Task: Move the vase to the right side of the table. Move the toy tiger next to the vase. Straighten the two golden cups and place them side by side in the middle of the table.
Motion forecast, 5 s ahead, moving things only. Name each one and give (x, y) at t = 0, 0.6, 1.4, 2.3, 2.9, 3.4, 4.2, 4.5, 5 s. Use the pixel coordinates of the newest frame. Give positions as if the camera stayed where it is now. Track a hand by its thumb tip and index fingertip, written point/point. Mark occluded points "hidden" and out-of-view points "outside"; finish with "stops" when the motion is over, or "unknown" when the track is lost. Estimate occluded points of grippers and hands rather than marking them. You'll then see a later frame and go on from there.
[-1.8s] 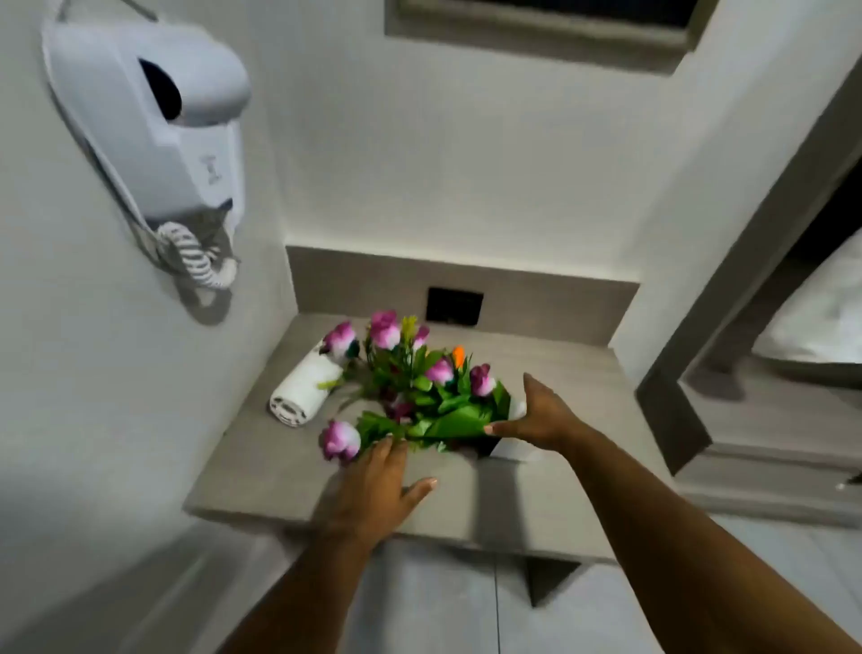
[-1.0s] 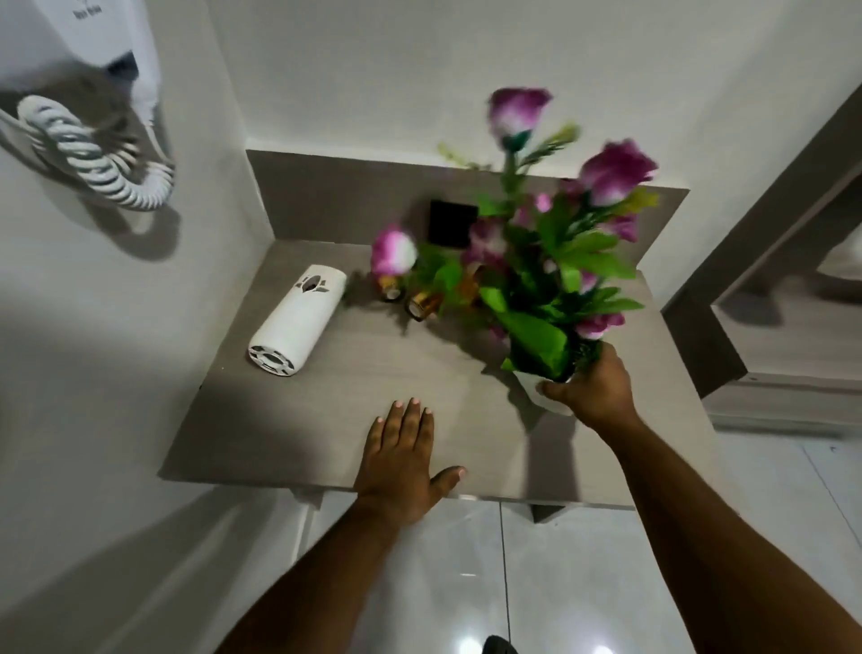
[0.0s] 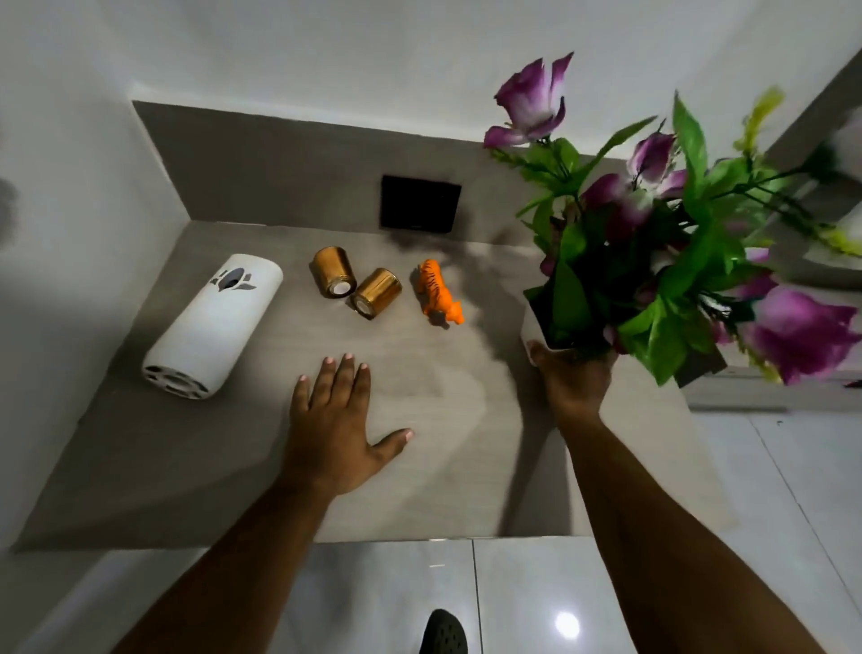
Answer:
white vase with purple flowers: (626, 276) (654, 222) (650, 210) stops
orange toy tiger: (438, 293) (438, 293) (438, 293) (543, 273) stops
golden candle cup: (334, 271) (334, 271) (334, 271) (334, 271) (329, 263) (348, 281) (370, 249) stops
golden candle cup: (376, 293) (376, 293) (376, 293) (376, 293) (368, 286) (407, 280) (449, 254) stops
white cylindrical air freshener: (213, 326) (213, 326) (213, 326) (213, 326) (213, 326) (213, 326) (213, 326) (226, 330) (232, 285)
left hand: (407, 429)/(364, 364) (409, 415)/(367, 355) (411, 407)/(371, 346) (409, 399)/(369, 349) (334, 255)/(330, 274) (368, 262)/(332, 262) (393, 260)/(349, 225) (283, 276)/(247, 238) (269, 277)/(241, 256)
right hand: (530, 342)/(582, 331) (574, 283)/(632, 283) (544, 297)/(596, 297) (538, 275)/(538, 307) (376, 260)/(389, 294) (389, 263)/(414, 276) (429, 268)/(474, 248) (427, 332)/(465, 306) (401, 343)/(449, 305)

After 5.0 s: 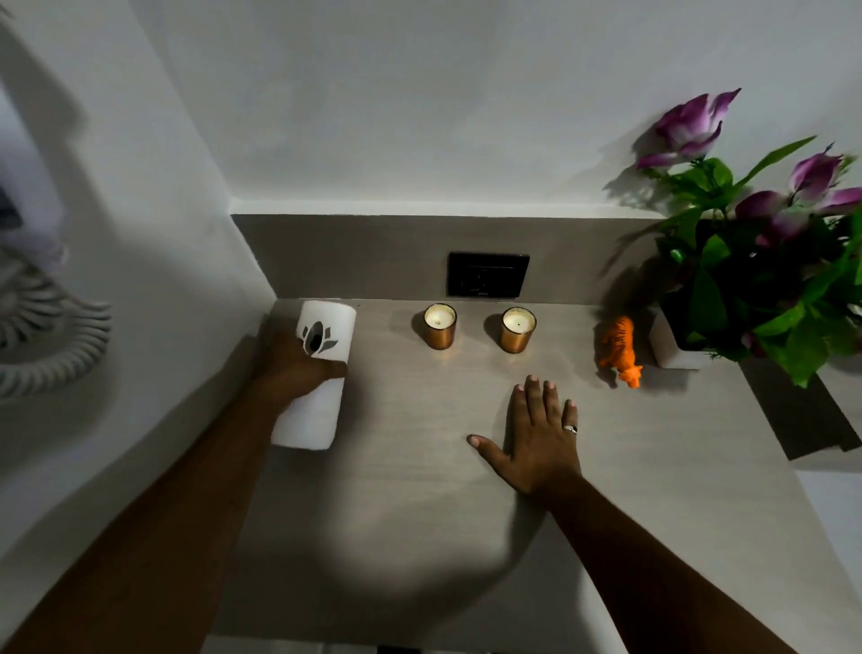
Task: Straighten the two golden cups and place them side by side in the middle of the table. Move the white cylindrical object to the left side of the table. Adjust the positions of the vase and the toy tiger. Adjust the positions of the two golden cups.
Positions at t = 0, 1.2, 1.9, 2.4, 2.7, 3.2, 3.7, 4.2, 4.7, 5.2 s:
white vase with purple flowers: (748, 281) (748, 281) (763, 281) (781, 268) (782, 266) (766, 273) stops
orange toy tiger: (622, 351) (622, 351) (622, 351) (622, 351) (622, 351) (628, 333) (619, 346) stops
golden candle cup: (439, 325) (439, 325) (439, 325) (439, 325) (439, 325) (439, 325) (439, 325) (446, 316) (444, 303) (444, 303)
golden candle cup: (517, 329) (517, 329) (517, 329) (517, 329) (517, 329) (517, 329) (517, 329) (523, 320) (521, 308) (521, 308)
white cylindrical air freshener: (315, 375) (284, 302) stops
left hand: (347, 369)/(322, 349) (462, 451)/(436, 400) (480, 441)/(443, 391) (487, 435)/(448, 395) (486, 438)/(448, 392) (489, 432)/(448, 390) (480, 409)/(435, 370) (468, 323)/(446, 309) (461, 333)/(405, 296) (341, 342)/(276, 330)
right hand: (473, 432)/(520, 381) (495, 432)/(535, 400) (666, 350)/(725, 347) (682, 327)/(752, 328) (683, 335)/(742, 337) (630, 325)/(630, 346) (662, 320)/(671, 325) (505, 329)/(529, 313) (493, 362)/(537, 334) (453, 416)/(488, 369)

